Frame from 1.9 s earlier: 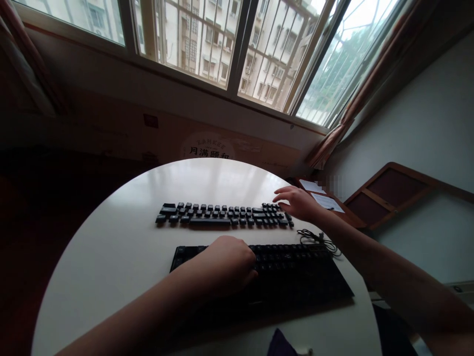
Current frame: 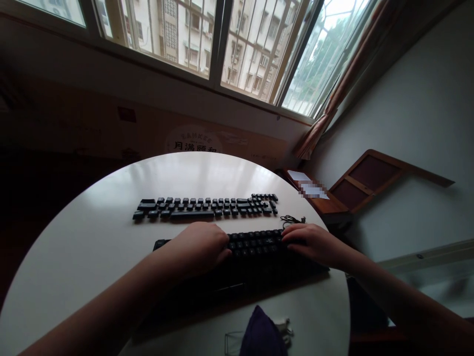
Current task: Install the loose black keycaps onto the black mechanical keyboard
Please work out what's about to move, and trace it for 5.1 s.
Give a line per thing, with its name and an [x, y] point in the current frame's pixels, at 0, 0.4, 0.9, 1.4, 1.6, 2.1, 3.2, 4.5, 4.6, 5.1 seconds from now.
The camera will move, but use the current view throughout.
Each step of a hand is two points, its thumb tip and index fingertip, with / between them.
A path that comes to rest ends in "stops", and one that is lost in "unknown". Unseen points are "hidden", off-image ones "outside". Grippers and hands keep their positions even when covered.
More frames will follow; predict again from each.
black keycap: [254, 197] [254, 197] [254, 197] [254, 197] [254, 197] [254, 197] [254, 197] [285, 232] [286, 233] [286, 237]
right hand: [289, 246]/[281, 244] [288, 248]/[280, 247] [294, 253]/[275, 246] [314, 259]/[285, 233] [312, 261]/[280, 243] [304, 248]/[282, 248] [258, 196]/[255, 193] [295, 240]/[287, 240] [296, 244]/[287, 243] [294, 247]/[284, 245]

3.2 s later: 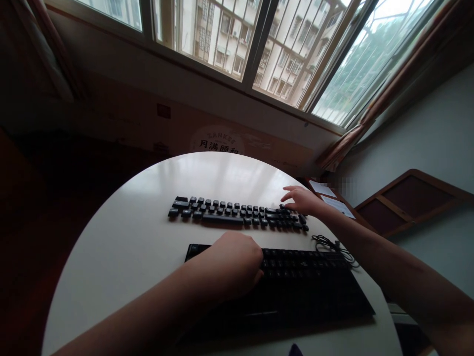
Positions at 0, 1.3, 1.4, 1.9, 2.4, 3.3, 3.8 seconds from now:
black keycap: [282, 206] [324, 254] [324, 255] [323, 259] [323, 262] [323, 262] hidden
right hand: [286, 206]/[282, 201] [336, 266]/[325, 264] [335, 270]/[325, 267] [332, 272]/[320, 268] [334, 274]/[322, 268] [329, 287]/[316, 268] [326, 291]/[315, 261]

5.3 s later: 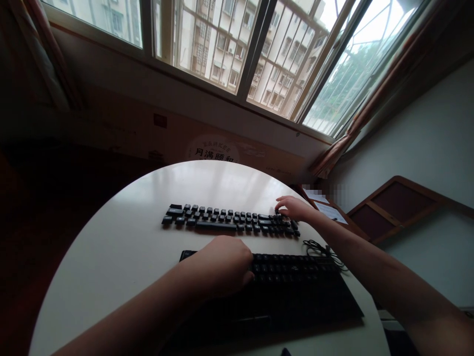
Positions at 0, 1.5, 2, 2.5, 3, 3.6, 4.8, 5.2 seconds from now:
black keycap: [278, 211] [332, 259] [331, 261] [333, 263] [333, 263] hidden hidden hidden
left hand: [248, 277]/[238, 279] [253, 266]/[240, 273] [252, 265]/[236, 271] [254, 264]/[237, 271] [254, 264]/[237, 270] [256, 260]/[236, 266] [253, 263]/[238, 269] [251, 266]/[239, 271]
right hand: [275, 211]/[276, 208] [332, 274]/[324, 268] [331, 276]/[320, 269] [328, 275]/[321, 269] [326, 277]/[317, 268] [339, 303]/[330, 271] [324, 294]/[308, 275] [309, 236]/[304, 235]

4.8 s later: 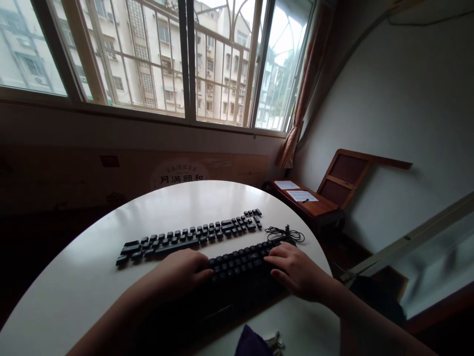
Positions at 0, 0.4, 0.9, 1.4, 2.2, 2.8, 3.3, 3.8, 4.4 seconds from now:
black keycap: [246, 213] [246, 213] [246, 213] [245, 209] [285, 246] [282, 248] [283, 245] hidden hidden
left hand: [210, 271]/[199, 283] [209, 275]/[201, 284] [208, 276]/[202, 285] [207, 276]/[202, 284] [211, 273]/[202, 282] [211, 276]/[201, 284] [211, 274]/[202, 283] [209, 278]/[203, 284] [208, 282]/[201, 288]
right hand: [270, 272]/[263, 262] [259, 229]/[257, 229] [246, 212]/[245, 209] [240, 210]/[242, 208] [289, 252]/[284, 250] [288, 254]/[281, 255] [292, 283]/[277, 252] [263, 216]/[258, 216] [250, 214]/[250, 211]

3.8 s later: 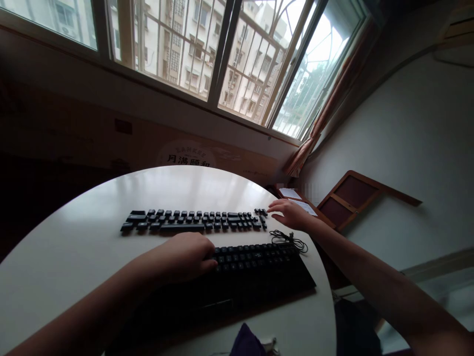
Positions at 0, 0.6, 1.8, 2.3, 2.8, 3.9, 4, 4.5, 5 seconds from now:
black keycap: [257, 211] [257, 211] [295, 250] [292, 252] [292, 252] [293, 252] hidden hidden hidden
right hand: [272, 216]/[267, 215] [257, 212]/[257, 209] [298, 257]/[291, 254] [297, 258]/[290, 256] [296, 259]/[289, 258] [292, 274]/[286, 257] [293, 279]/[288, 256] [296, 272]/[288, 262] [288, 222]/[283, 221]

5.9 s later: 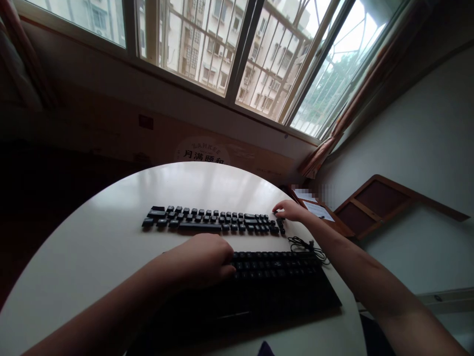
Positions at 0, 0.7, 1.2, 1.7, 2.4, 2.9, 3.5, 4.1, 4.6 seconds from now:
black keycap: [276, 212] [320, 251] [320, 263] [318, 263] [324, 265] hidden hidden hidden hidden
black keycap: [283, 215] [283, 215] [283, 215] [283, 215] [283, 215] [283, 215] [281, 215] [336, 263] [331, 264]
left hand: [232, 272]/[222, 275] [234, 266]/[223, 271] [235, 264]/[223, 269] [235, 266]/[222, 270] [232, 266]/[221, 269] [232, 267]/[222, 272] [232, 269]/[221, 273] [235, 266]/[220, 270] [234, 260]/[218, 264]
right hand: [272, 211]/[274, 211] [320, 255]/[315, 252] [321, 269]/[317, 267] [321, 272]/[312, 269] [327, 283]/[314, 266] [288, 213]/[290, 214] [280, 212]/[282, 212] [336, 266]/[334, 263] [332, 269]/[327, 265]

